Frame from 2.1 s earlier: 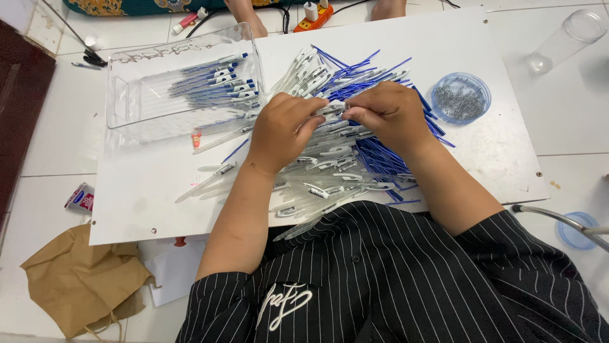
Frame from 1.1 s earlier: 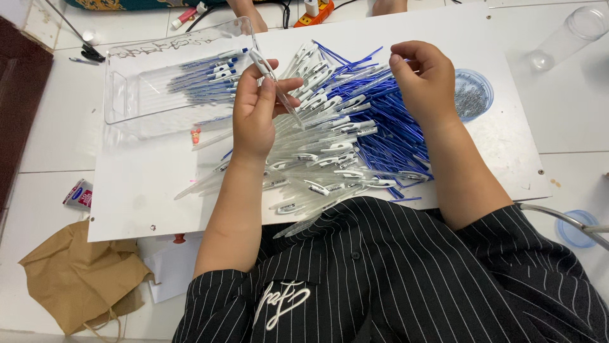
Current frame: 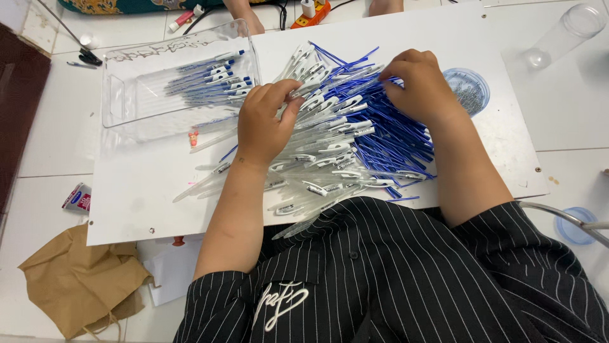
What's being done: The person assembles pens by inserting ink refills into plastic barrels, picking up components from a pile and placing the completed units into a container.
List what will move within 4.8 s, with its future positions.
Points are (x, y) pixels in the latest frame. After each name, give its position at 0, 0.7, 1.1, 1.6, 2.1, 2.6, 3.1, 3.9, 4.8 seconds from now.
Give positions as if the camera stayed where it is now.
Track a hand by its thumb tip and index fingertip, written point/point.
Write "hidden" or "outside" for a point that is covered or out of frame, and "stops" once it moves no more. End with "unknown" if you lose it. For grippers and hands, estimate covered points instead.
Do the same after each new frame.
clear pen barrel with white clip: (288, 98) (286, 97) (287, 99) (295, 101) (312, 105) (264, 69) (291, 89) (295, 104) (310, 112)
thin blue ink refill: hidden (347, 70) (384, 59) (361, 76) hidden hidden hidden hidden hidden
blue pen plunger: hidden hidden hidden hidden hidden hidden hidden (402, 62) (351, 102)
left hand: (299, 99)/(301, 87) (299, 100)/(299, 88) (301, 102)/(301, 90) (306, 106)/(308, 93) (319, 111)/(321, 97) (266, 84)/(265, 71) (293, 96)/(292, 82) (307, 103)/(309, 91) (321, 118)/(322, 96)
right hand: (386, 84)/(377, 82) (371, 61)/(369, 64) (425, 53)/(418, 52) (402, 61)/(392, 64) (347, 105)/(341, 86) (473, 73)/(471, 76) (455, 87)/(454, 81) (409, 67)/(406, 65) (351, 103)/(357, 100)

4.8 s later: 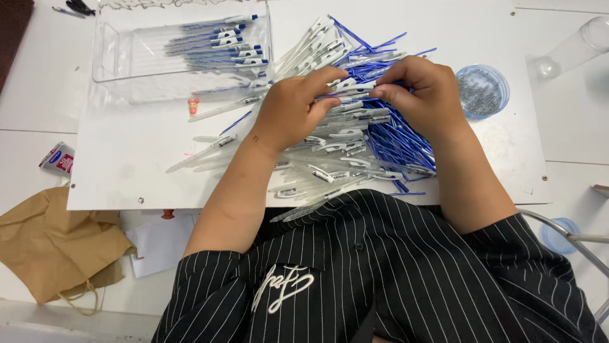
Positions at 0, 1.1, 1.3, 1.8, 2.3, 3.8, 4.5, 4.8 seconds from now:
clear pen barrel with white clip: (328, 94) (331, 89) (330, 92) (329, 90) (216, 29) hidden hidden hidden
clear pen barrel with white clip: hidden hidden hidden hidden hidden (331, 81) (344, 89) (346, 89)
blue pen plunger: (373, 89) (378, 79) (376, 83) (373, 80) (249, 19) hidden hidden hidden
left hand: (338, 102)/(344, 78) (337, 96)/(345, 61) (337, 99)/(349, 67) (337, 96)/(351, 65) (235, 40)/(239, 11) (327, 89)/(336, 80) (334, 96)/(345, 88) (336, 96)/(346, 89)
right hand: (373, 89)/(380, 87) (376, 86)/(380, 81) (375, 88)/(374, 85) (383, 75)/(366, 99) (410, 53)/(410, 64) (445, 38)/(450, 39) (398, 66)/(401, 63) (391, 73)/(393, 70)

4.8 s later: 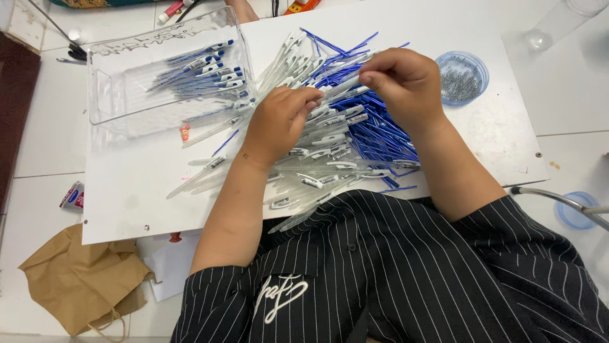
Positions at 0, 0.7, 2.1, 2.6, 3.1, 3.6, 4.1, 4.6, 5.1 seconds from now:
clear pen barrel with white clip: (322, 96) (301, 75) (306, 81) (307, 82) (303, 80) (304, 76) (315, 88) (315, 87) (324, 99)
thin blue ink refill: hidden (344, 99) (388, 50) (394, 50) hidden hidden hidden hidden hidden
blue pen plunger: hidden hidden hidden hidden hidden (388, 80) (387, 63) (368, 70) (366, 89)
left hand: (313, 104)/(322, 96) (296, 90)/(300, 82) (295, 96)/(306, 85) (295, 95)/(305, 86) (293, 94)/(303, 85) (292, 92)/(301, 81) (302, 99)/(313, 88) (297, 100)/(312, 88) (308, 107)/(320, 98)
right hand: (360, 75)/(362, 72) (350, 102)/(344, 93) (435, 34)/(439, 45) (439, 31)/(444, 46) (374, 75)/(380, 69) (382, 87)/(374, 80) (393, 62)/(387, 42) (374, 75)/(372, 71) (364, 83)/(365, 79)

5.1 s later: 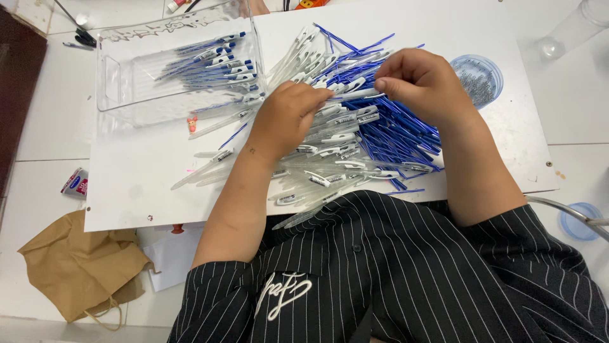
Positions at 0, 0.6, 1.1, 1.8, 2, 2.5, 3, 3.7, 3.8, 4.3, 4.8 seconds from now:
clear pen barrel with white clip: (335, 97) (336, 100) (329, 84) (332, 85) (332, 85) (331, 88) (331, 85) (332, 88) stops
blue pen plunger: (379, 90) (380, 92) (380, 65) (383, 66) (382, 66) (379, 73) (380, 71) (378, 75) (378, 75) (379, 76) (377, 81)
left hand: (318, 104)/(331, 97) (311, 114)/(333, 102) (308, 97)/(322, 87) (310, 97)/(325, 88) (315, 97)/(326, 88) (312, 96)/(324, 89) (309, 96)/(321, 88) (315, 96)/(322, 96) stops
right hand: (377, 83)/(379, 79) (381, 79)/(384, 77) (393, 61)/(392, 58) (398, 58)/(396, 58) (398, 61)/(394, 59) (395, 70)/(389, 71) (399, 66)/(393, 72) (393, 74)/(389, 71) (393, 73)/(390, 70) (391, 70)/(391, 78) (387, 73)/(392, 88)

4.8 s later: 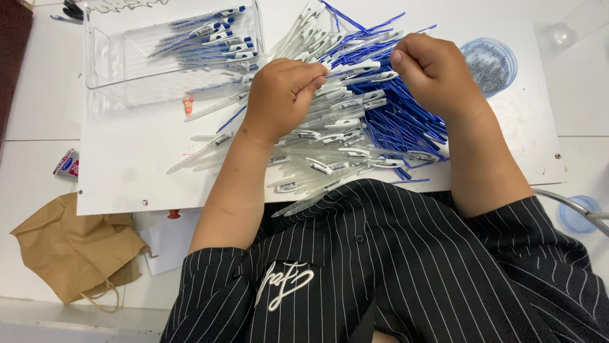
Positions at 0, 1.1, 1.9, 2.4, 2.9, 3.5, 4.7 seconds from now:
clear pen barrel with white clip: (336, 72) (329, 78) (332, 79) (335, 78) (335, 76) (351, 49) (357, 56)
blue pen plunger: (385, 63) (370, 69) (372, 69) (380, 64) (382, 62) (418, 33) (414, 47)
left hand: (320, 76)/(327, 78) (331, 78)/(334, 71) (332, 79)/(334, 76) (330, 91)/(338, 78) (334, 86)/(315, 102) (308, 69)/(313, 54) (306, 68)/(313, 61)
right hand: (396, 55)/(401, 71) (381, 68)/(371, 66) (379, 69)/(376, 68) (391, 56)/(390, 74) (393, 48)/(391, 71) (433, 18)/(424, 28) (415, 42)/(407, 60)

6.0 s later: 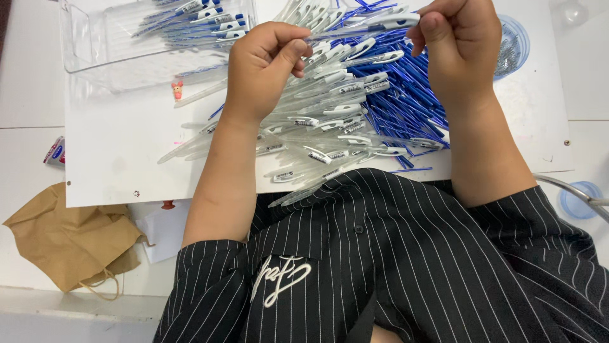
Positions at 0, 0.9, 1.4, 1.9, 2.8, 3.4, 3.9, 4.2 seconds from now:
clear pen barrel with white clip: (357, 30) (166, 13) hidden hidden hidden hidden hidden hidden
clear pen barrel with white clip: hidden hidden hidden hidden (301, 49) (303, 48) (307, 50) (314, 59)
left hand: (301, 42)/(307, 36) (146, 27)/(142, 9) (302, 65)/(300, 55) (298, 62)/(296, 64) (299, 51)/(296, 51) (302, 53)/(299, 52) (311, 55)/(317, 38) (322, 62)/(332, 42)
right hand: (430, 11)/(424, 22) outside unknown

